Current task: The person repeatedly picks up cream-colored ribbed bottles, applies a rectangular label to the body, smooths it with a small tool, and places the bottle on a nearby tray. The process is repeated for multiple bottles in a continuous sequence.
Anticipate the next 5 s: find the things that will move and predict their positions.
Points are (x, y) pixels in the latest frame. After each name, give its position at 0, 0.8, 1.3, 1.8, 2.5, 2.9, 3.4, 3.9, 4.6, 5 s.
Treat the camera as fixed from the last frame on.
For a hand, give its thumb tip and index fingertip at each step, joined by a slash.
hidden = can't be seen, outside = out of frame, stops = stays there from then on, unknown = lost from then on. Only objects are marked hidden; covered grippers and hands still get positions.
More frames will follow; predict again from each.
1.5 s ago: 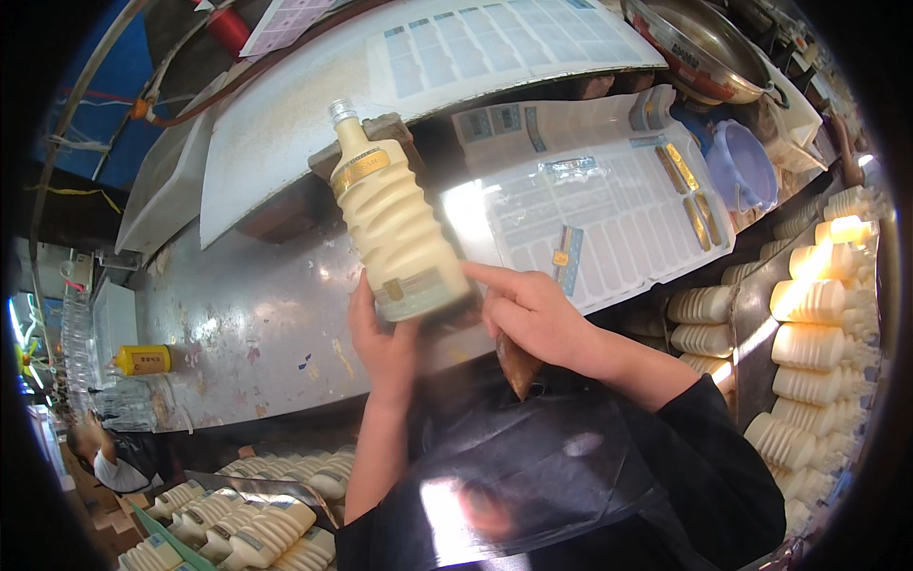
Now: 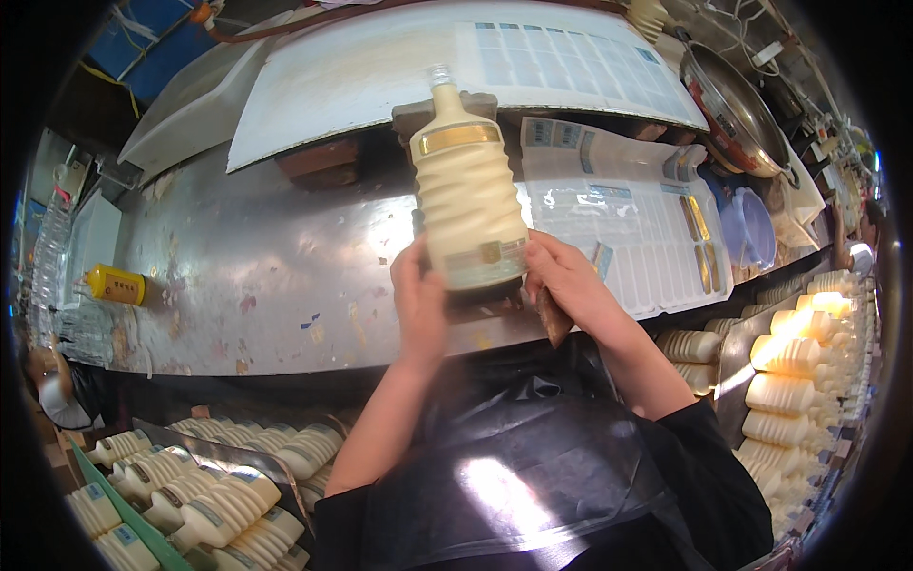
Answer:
brown flat scraper: (552, 317) (548, 313) (548, 309) (568, 226) (471, 291) (493, 273) (516, 276) (494, 290) (506, 285) (550, 242)
left hand: (450, 272)/(426, 236) (457, 261)/(433, 234) (448, 253)/(431, 233) (483, 282)/(434, 234) (486, 275)/(450, 234) (477, 284)/(439, 237) (473, 285)/(420, 232) (443, 256)/(414, 228) (444, 263)/(412, 230) (430, 260)/(414, 232)
right hand: (522, 245)/(504, 248) (518, 247)/(506, 251) (519, 245)/(509, 249) (574, 233)/(571, 217) (518, 325)/(486, 305) (513, 294)/(504, 269) (531, 266)/(535, 245) (513, 282)/(516, 256) (525, 273)/(527, 252) (550, 250)/(554, 229)

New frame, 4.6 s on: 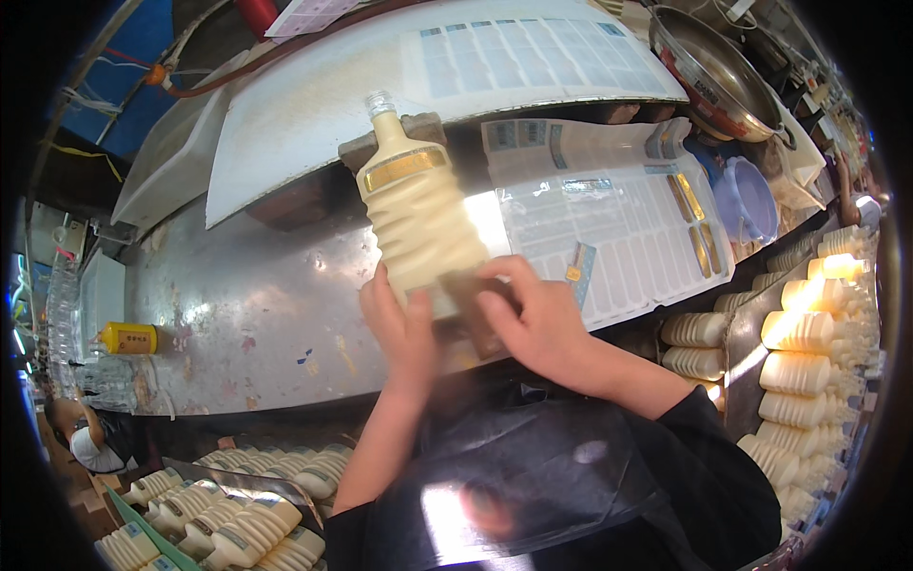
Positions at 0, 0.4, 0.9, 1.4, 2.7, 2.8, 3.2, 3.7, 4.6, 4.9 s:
cream ribbed bottle with gold label: (421, 221) (427, 221) (438, 214) (430, 217) (437, 237) (434, 247) (438, 363) (374, 438) hidden outside
brown flat scraper: (475, 307) (520, 254) (477, 277) (427, 304) (489, 173) (503, 211) (567, 236) (518, 199) (403, 155) (398, 156)
left hand: (413, 291)/(382, 260) (402, 288)/(386, 260) (392, 285)/(397, 263) (383, 287)/(394, 269) (359, 170)/(375, 158) (367, 162)/(378, 149) (449, 422)/(423, 376) (381, 534)/(323, 531) unknown
right hand: (494, 292)/(494, 270) (521, 262)/(523, 240) (452, 355)/(423, 335) (441, 310)/(439, 293) (494, 144)/(484, 131) (491, 152)/(469, 156) (531, 177)/(502, 189) (469, 147)/(449, 165) (346, 129)/(349, 142) (377, 124)/(381, 134)

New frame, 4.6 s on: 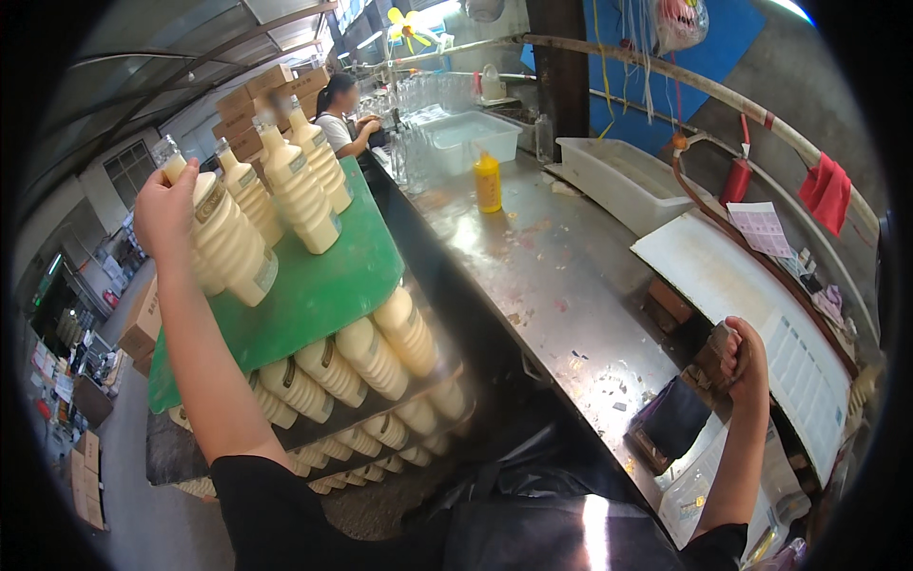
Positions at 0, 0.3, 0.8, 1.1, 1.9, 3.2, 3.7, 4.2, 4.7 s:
cream ribbed bottle with gold label: (222, 236) (249, 218) (285, 194) hidden hidden hidden hidden hidden hidden
brown flat scraper: (736, 357) (730, 355) (754, 387) (731, 381) hidden (705, 461) (686, 543) (674, 553) (672, 547)
left hand: (195, 158)/(180, 172) (223, 158)/(206, 170) (227, 116)/(189, 114) unknown
right hand: (738, 317)/(729, 323) (743, 332)/(736, 338) (765, 357)/(750, 361) (743, 367)/(735, 358) unknown

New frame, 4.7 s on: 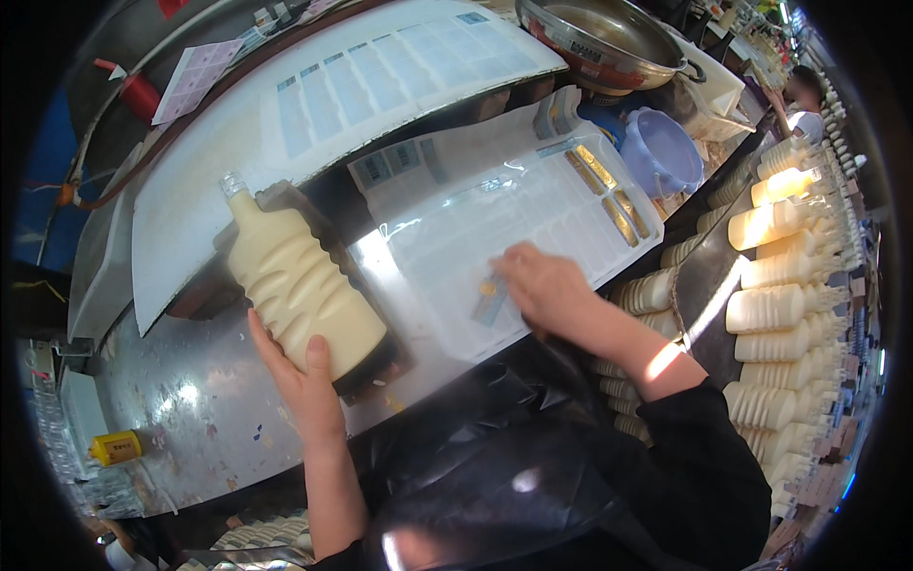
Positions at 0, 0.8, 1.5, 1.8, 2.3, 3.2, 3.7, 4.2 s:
brown flat scraper: (536, 327) (594, 244) (570, 308) (566, 307) (559, 306) (451, 285) (385, 273) (376, 276)
narrow blue-grey label strip: (498, 178) (498, 178) (537, 227) (551, 260) (494, 274) (288, 252) (293, 255) (294, 257)
left hand: (314, 337)/(254, 309) (335, 340)/(267, 307) (321, 340)/(262, 310) (320, 339)/(261, 308) (335, 331)/(275, 301) (261, 257)/(255, 254) (245, 271)/(251, 261) (256, 270)/(252, 259)
right hand: (511, 283)/(496, 268) (585, 198)/(574, 171) (561, 260)/(552, 241) (580, 305)/(570, 275) (500, 267)/(500, 270) (336, 234)/(303, 235) (318, 216)/(317, 216) (308, 232)/(315, 222)

